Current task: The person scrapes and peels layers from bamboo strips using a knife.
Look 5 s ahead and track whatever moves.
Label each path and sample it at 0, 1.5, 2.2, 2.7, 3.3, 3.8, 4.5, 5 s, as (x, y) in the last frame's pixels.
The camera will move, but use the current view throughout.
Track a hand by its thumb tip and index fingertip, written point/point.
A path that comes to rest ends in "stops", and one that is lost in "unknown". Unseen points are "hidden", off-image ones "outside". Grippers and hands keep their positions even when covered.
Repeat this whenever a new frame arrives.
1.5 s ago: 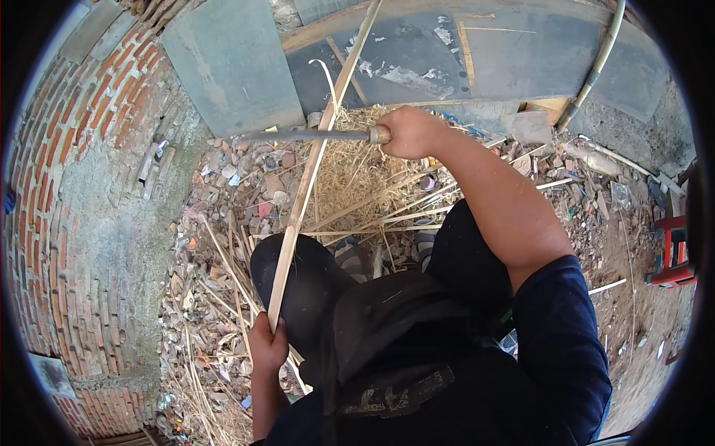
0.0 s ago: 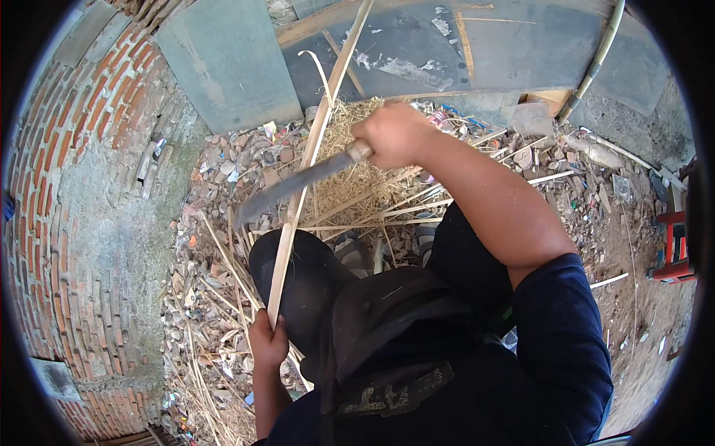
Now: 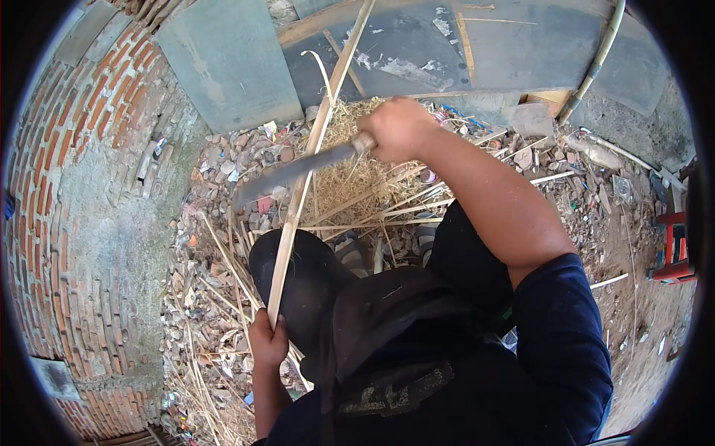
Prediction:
long knife with wooden handle: (312, 164) (311, 132) (311, 131) (334, 97) (314, 122) (311, 145) (313, 111) (313, 191)
long pale bamboo strip: (309, 159) (314, 162) (313, 150) (316, 147) (317, 153) (313, 142) (305, 138) (315, 151)
left hand: (280, 316)/(274, 324) (280, 317)/(274, 322) (268, 305)/(271, 322) (267, 303)/(269, 318) (262, 319)/(264, 333) (264, 316)/(269, 331) (263, 326)/(269, 336) (265, 330)/(271, 341)
right hand: (380, 152)/(372, 145) (381, 138)/(376, 131) (383, 134)/(382, 126) (400, 116)/(401, 107) (387, 134)/(382, 128) (384, 134)/(381, 129) (387, 128)/(386, 120) (371, 147)/(369, 141)

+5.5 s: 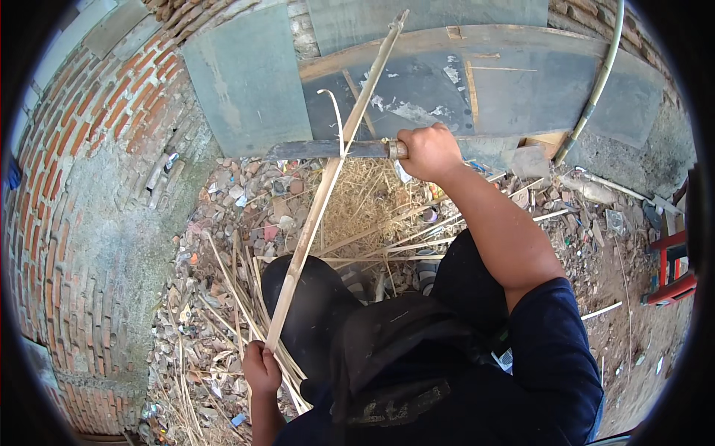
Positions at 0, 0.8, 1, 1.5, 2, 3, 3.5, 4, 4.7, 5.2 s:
long knife with wooden handle: (340, 149) (334, 169) (330, 199) (354, 146) (345, 142) (330, 176) (326, 194) (347, 138) (337, 175) (344, 164)
long pale bamboo strip: (330, 178) (331, 182) (331, 181) (337, 180) (328, 176) (321, 180) (334, 184) (353, 184) (351, 191) (338, 188)
left hand: (264, 348)/(266, 352) (277, 339)/(275, 348) (276, 338)/(274, 349) (279, 334)/(277, 345) (278, 334)/(277, 345) (273, 333)/(276, 345) (271, 328)/(274, 341) (270, 328)/(272, 341) (269, 347)/(272, 361) (269, 348)/(274, 359)
right hand: (404, 157)/(405, 147) (403, 175)/(400, 167) (393, 186)/(389, 179) (418, 158)/(419, 151) (412, 156)/(411, 149) (398, 175)/(395, 167) (392, 190)/(389, 187) (413, 157)/(412, 148) (407, 175)/(404, 163) (412, 165)/(412, 159)

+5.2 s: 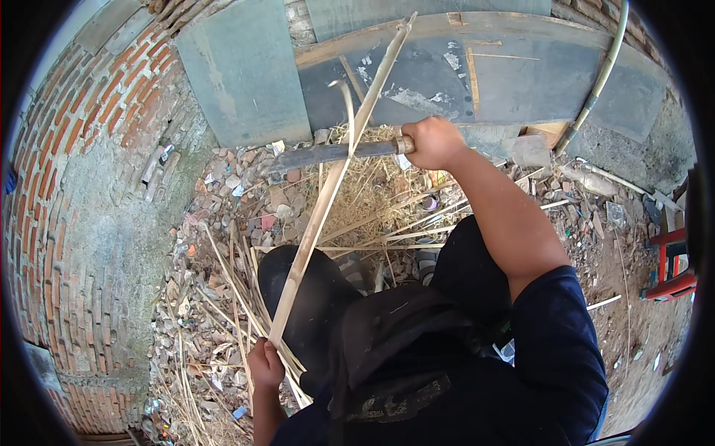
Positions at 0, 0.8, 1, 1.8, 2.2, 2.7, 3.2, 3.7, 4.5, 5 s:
long knife with wooden handle: (341, 152) (342, 140) (339, 137) (350, 132) (343, 131) (323, 207) (346, 131) (332, 141) (353, 125) (328, 151)
long pale bamboo strip: (335, 176) (332, 173) (327, 170) (335, 169) (330, 169) (322, 173) (316, 169) (303, 170) (311, 174) (308, 181)
right hand: (412, 152)/(411, 146) (412, 147)/(413, 139) (408, 158)/(408, 152) (418, 143)/(419, 135) (409, 151)/(409, 144) (390, 186)/(385, 178) (413, 149)/(413, 140) (403, 156)/(401, 148) (418, 143)/(415, 134) (400, 154)/(397, 146)

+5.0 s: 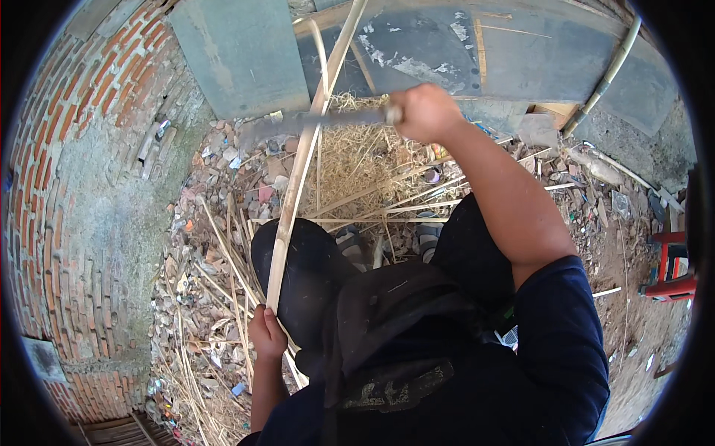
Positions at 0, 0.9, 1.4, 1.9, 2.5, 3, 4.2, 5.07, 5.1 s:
long knife with wooden handle: (324, 120) (322, 170) (325, 144) (332, 118) (326, 127) (332, 115) (339, 107) (321, 115) (314, 126)
long pale bamboo strip: (304, 152) (316, 150) (312, 158) (318, 158) (317, 164) (317, 156) (326, 153) (319, 156) (319, 155)
left hand: (268, 308)/(273, 318) (260, 315)/(265, 326) (256, 323)/(261, 336) (252, 330)/(256, 341) (249, 336)/(254, 346) (252, 331)/(258, 341) (272, 315)/(258, 310) (267, 321)/(260, 328) (267, 321)/(261, 328)
right hand: (400, 124)/(397, 116) (392, 139)/(388, 134) (402, 143)/(398, 136) (411, 121)/(408, 112) (397, 132)/(391, 124) (408, 118)/(407, 109) (411, 117)/(409, 109) (393, 130)/(394, 122) (391, 134)/(391, 126)

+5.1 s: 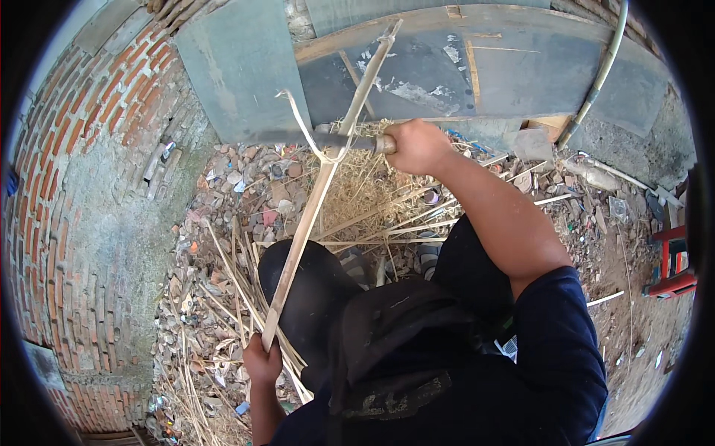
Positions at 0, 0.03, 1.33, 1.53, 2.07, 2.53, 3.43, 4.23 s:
long knife with wooden handle: (326, 139) (320, 150) (337, 139) (346, 129) (323, 187) (329, 185) (326, 174) (323, 174)
long pale bamboo strip: (324, 178) (324, 178) (322, 185) (327, 180) (316, 173) (311, 171) (301, 169) (298, 168)
right hand: (395, 153)/(396, 145) (393, 156)/(393, 149) (406, 145)/(404, 136) (417, 139)/(416, 130) (393, 171)/(389, 164) stops

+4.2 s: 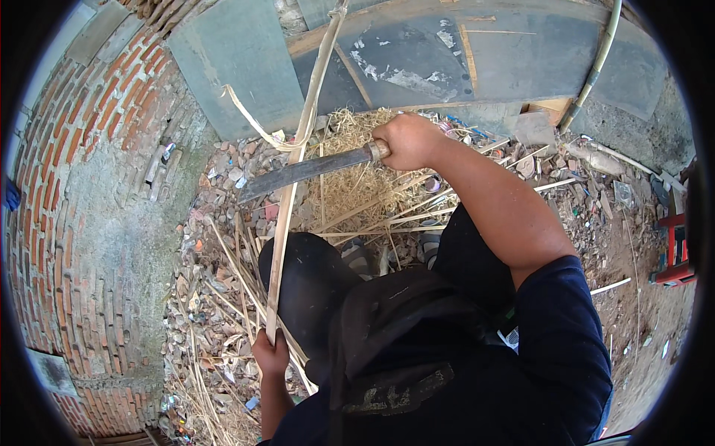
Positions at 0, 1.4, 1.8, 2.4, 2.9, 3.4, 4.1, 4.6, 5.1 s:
long knife with wooden handle: (317, 166) (322, 155) (319, 185) (324, 191) (322, 195) (330, 120) (350, 124) (333, 151) (323, 193)
long pale bamboo strip: (295, 162) (326, 175) (320, 177) (329, 183) (322, 180) (303, 187) (321, 186) (333, 205) (332, 196)
left hand: (278, 330)/(276, 340) (274, 336)/(269, 345) (271, 337)/(265, 345) (271, 345)/(265, 353) (272, 343)/(266, 352) (267, 354)/(262, 363) (260, 358)/(257, 361) (262, 364)/(258, 368) (270, 353)/(265, 360)
right hand: (391, 158)/(389, 150) (396, 141)/(392, 134) (385, 160)/(382, 154) (389, 156)/(386, 151) (383, 162)/(379, 156) (401, 130)/(400, 121) (421, 123)/(419, 117) (402, 132)/(399, 126) (384, 158)/(382, 152)

